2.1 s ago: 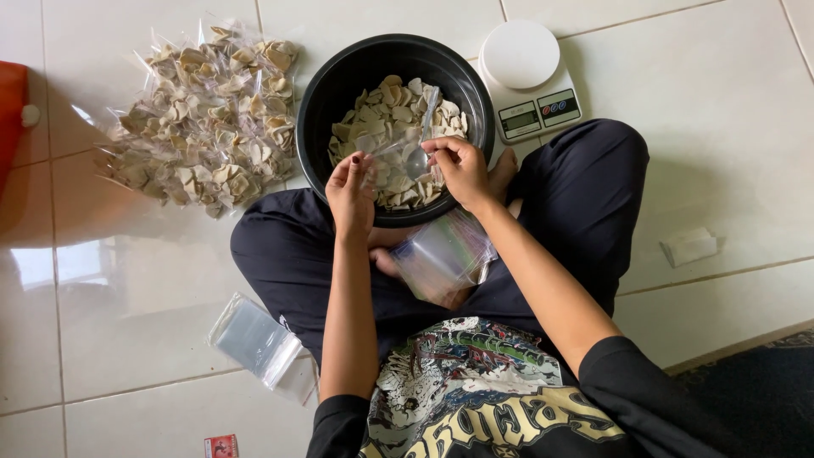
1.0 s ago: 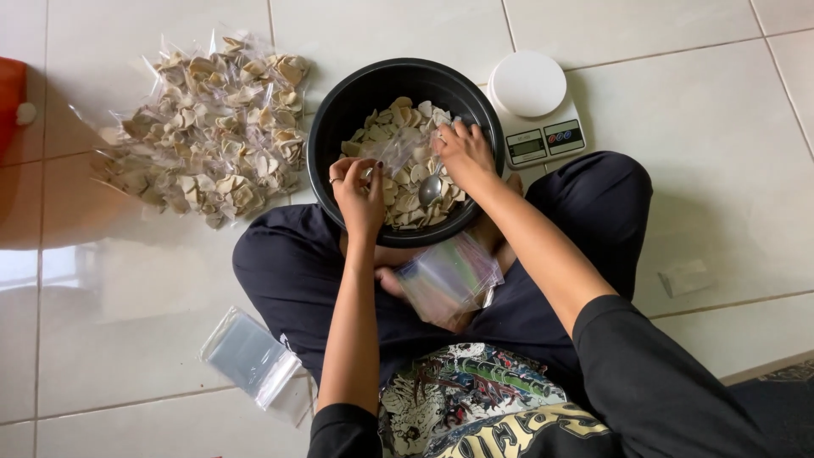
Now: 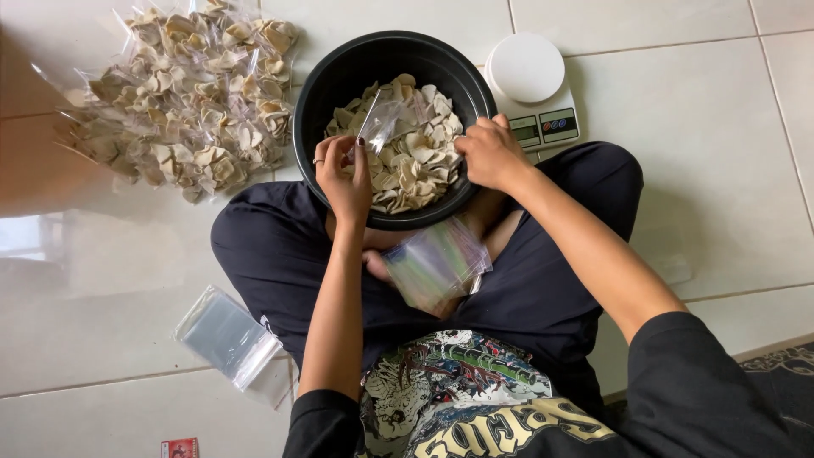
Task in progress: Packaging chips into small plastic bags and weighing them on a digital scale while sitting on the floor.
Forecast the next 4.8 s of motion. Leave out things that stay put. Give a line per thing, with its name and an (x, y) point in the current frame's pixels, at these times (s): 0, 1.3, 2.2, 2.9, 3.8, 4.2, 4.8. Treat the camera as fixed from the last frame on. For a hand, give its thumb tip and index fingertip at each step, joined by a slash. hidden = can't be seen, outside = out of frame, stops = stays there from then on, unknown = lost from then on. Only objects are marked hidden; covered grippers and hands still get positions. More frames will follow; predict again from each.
metal spoon: hidden (493, 99) (417, 117) (445, 150) (430, 162) (432, 138) (409, 179)
left hand: (358, 140)/(358, 141) (361, 150)/(357, 142) (365, 155)/(354, 139) (361, 155)/(355, 148) (363, 150)/(354, 142) (348, 143)/(340, 133) (356, 151)/(344, 138)
right hand: (465, 151)/(464, 153) (528, 98)/(522, 94) (451, 113)/(450, 110) (465, 153)/(466, 150) (454, 165)/(448, 161) (450, 130)/(448, 133) (431, 170)/(428, 177)

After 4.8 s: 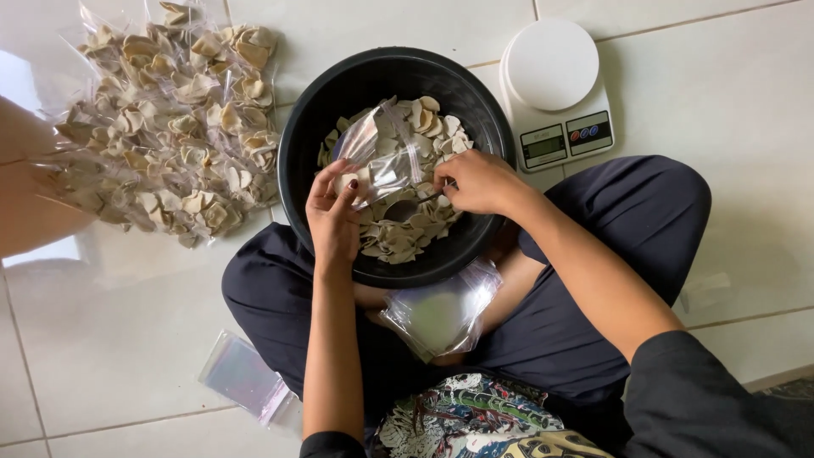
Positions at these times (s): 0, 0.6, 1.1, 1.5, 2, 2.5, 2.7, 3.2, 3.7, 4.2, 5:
small clear plastic bag: (379, 158) (366, 154) (375, 170) (374, 167) (372, 175) (403, 190) (396, 199) (366, 176) (366, 192) (364, 188) (361, 180)
metal spoon: (424, 200) (441, 203) (461, 212) (448, 226) (482, 163) (453, 176) (429, 179) (455, 107) (425, 227) (435, 236) (470, 149)
left hand: (357, 179)/(342, 160) (339, 179)/(336, 171) (351, 191)/(346, 183) (345, 188)/(338, 177) (354, 195)/(349, 183) (379, 211)/(359, 171) (376, 208)/(364, 175) (343, 214)/(346, 181) (314, 193)/(340, 183) (314, 192)/(332, 184) (329, 198)/(342, 177)
right hand: (449, 190)/(446, 195) (458, 200)/(459, 204) (466, 217)/(462, 221) (464, 216)/(459, 217) (520, 159)/(507, 153) (463, 177)/(453, 171) (448, 177)/(441, 171) (491, 121)/(493, 117) (445, 211)/(441, 219) (449, 225)/(446, 229) (503, 152)/(496, 146)

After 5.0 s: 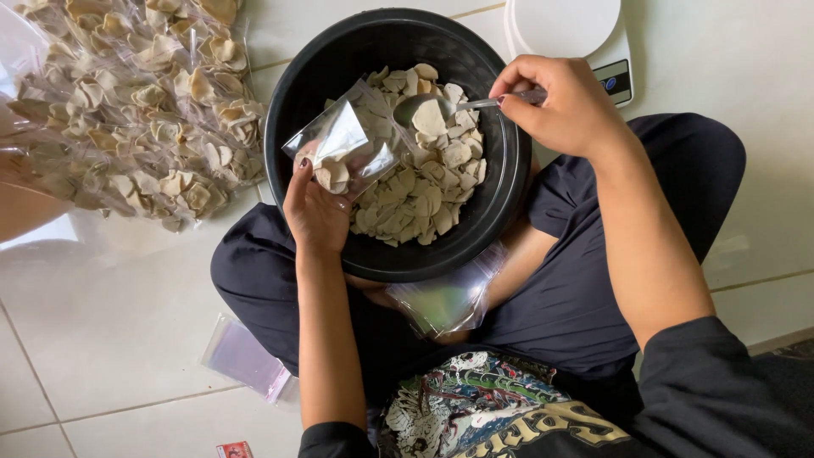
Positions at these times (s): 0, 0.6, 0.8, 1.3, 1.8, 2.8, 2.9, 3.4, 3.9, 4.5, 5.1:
small clear plastic bag: (343, 145) (355, 150) (350, 146) (349, 149) (348, 145) (351, 142) (353, 143) (361, 148) (384, 174) (363, 160) (364, 154)
metal spoon: (466, 106) (433, 94) (465, 106) (451, 171) (453, 172) (451, 195) (456, 187) (484, 114) (410, 149) (441, 124) (423, 191)
left hand: (308, 168)/(322, 142) (310, 170)/(330, 142) (306, 170)/(326, 141) (301, 162)/(320, 140) (299, 159)/(319, 137) (300, 161)/(320, 137) (301, 161)/(320, 137) (320, 169)/(335, 144) (343, 169)/(365, 146) (322, 162)/(351, 144) (322, 157)/(350, 149)
right hand: (504, 107)/(495, 101) (476, 97)/(477, 98) (503, 100)/(502, 100) (467, 155)/(468, 158) (475, 157)/(469, 160) (472, 176)/(471, 177) (477, 172)/(478, 171) (521, 112)/(517, 105) (442, 136)/(440, 139) (474, 116)/(474, 117) (446, 177)/(448, 181)

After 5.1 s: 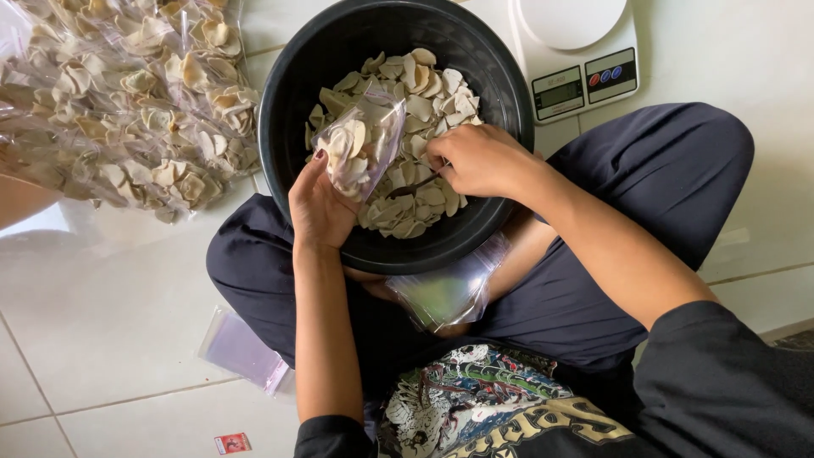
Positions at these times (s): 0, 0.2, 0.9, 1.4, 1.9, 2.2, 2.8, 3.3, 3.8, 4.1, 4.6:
small clear plastic bag: (360, 144) (358, 138) (355, 139) (353, 134) (359, 141) (364, 151) (377, 172) (382, 168) (359, 152) (358, 148) (349, 145)
metal spoon: (421, 182) (417, 186) (449, 190) (450, 183) (472, 101) (414, 152) (416, 148) (426, 135) (450, 83) (448, 135) (426, 189)
left hand: (316, 148)/(346, 139) (317, 149)/(341, 140) (311, 147)/(336, 134) (308, 153)/(321, 131) (320, 160)/(332, 127) (328, 159)/(336, 131) (342, 158)/(358, 141) (337, 154)/(360, 143) (323, 153)/(344, 139) (303, 143)/(332, 130) (302, 145)/(330, 134)
right hand: (445, 167)/(447, 171) (437, 175)/(440, 178) (461, 184)/(465, 182) (471, 171)/(472, 168) (508, 95)/(505, 87) (438, 143)/(439, 141) (429, 131)/(432, 138) (440, 123)/(446, 129) (485, 85)/(484, 80) (466, 123)/(475, 127) (435, 180)/(438, 183)

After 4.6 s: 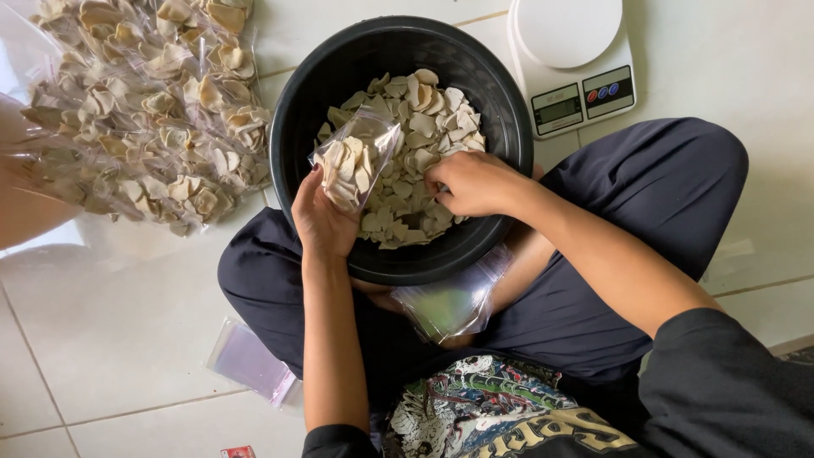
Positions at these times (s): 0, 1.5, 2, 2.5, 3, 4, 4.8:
small clear plastic bag: (356, 162) (369, 169) (330, 178) (339, 171) (352, 155) (320, 196) (387, 171)
metal spoon: (430, 204) (423, 118) (453, 174) (449, 207) (456, 155) (444, 147) (467, 172)
left hand: (312, 162)/(339, 151) (320, 173)/(353, 150) (298, 169)/(329, 168) (300, 166)/(325, 152) (308, 181)/(327, 145) (284, 182)/(326, 160) (346, 176)/(363, 153)
right hand: (439, 195)/(442, 198) (467, 114)/(470, 114) (470, 159)/(474, 164) (463, 193)/(468, 194) (481, 132)/(486, 135) (464, 145)/(467, 140) (402, 204)/(403, 129)

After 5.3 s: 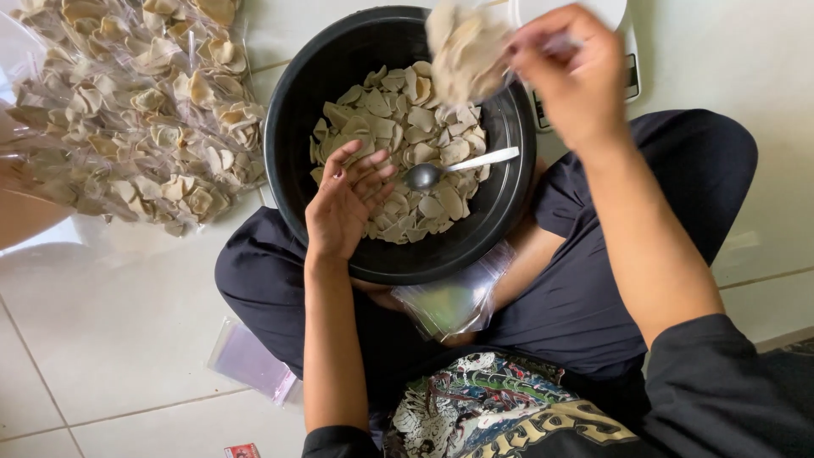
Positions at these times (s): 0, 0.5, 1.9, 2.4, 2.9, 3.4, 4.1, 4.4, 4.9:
small clear plastic bag: (471, 53) (588, 11) (594, 21) (577, 14) (479, 54) (386, 165) (228, 181) (218, 174) (209, 161)
left hand: (342, 175)/(357, 143) (348, 177)/(362, 148) (345, 177)/(362, 145) (344, 176)/(360, 145) (367, 179)/(365, 141) (410, 193)/(379, 144) (251, 192)/(231, 184) (242, 184)/(201, 179) (225, 176)/(180, 163)
right hand: (511, 56)/(520, 38) (625, 18)/(639, 9) (654, 1)/(643, 4) (619, 2)/outside (524, 53)/(531, 62) (428, 180)/(422, 175) (512, 73)/(512, 51) (509, 75)/(511, 50) (503, 80)/(507, 59)

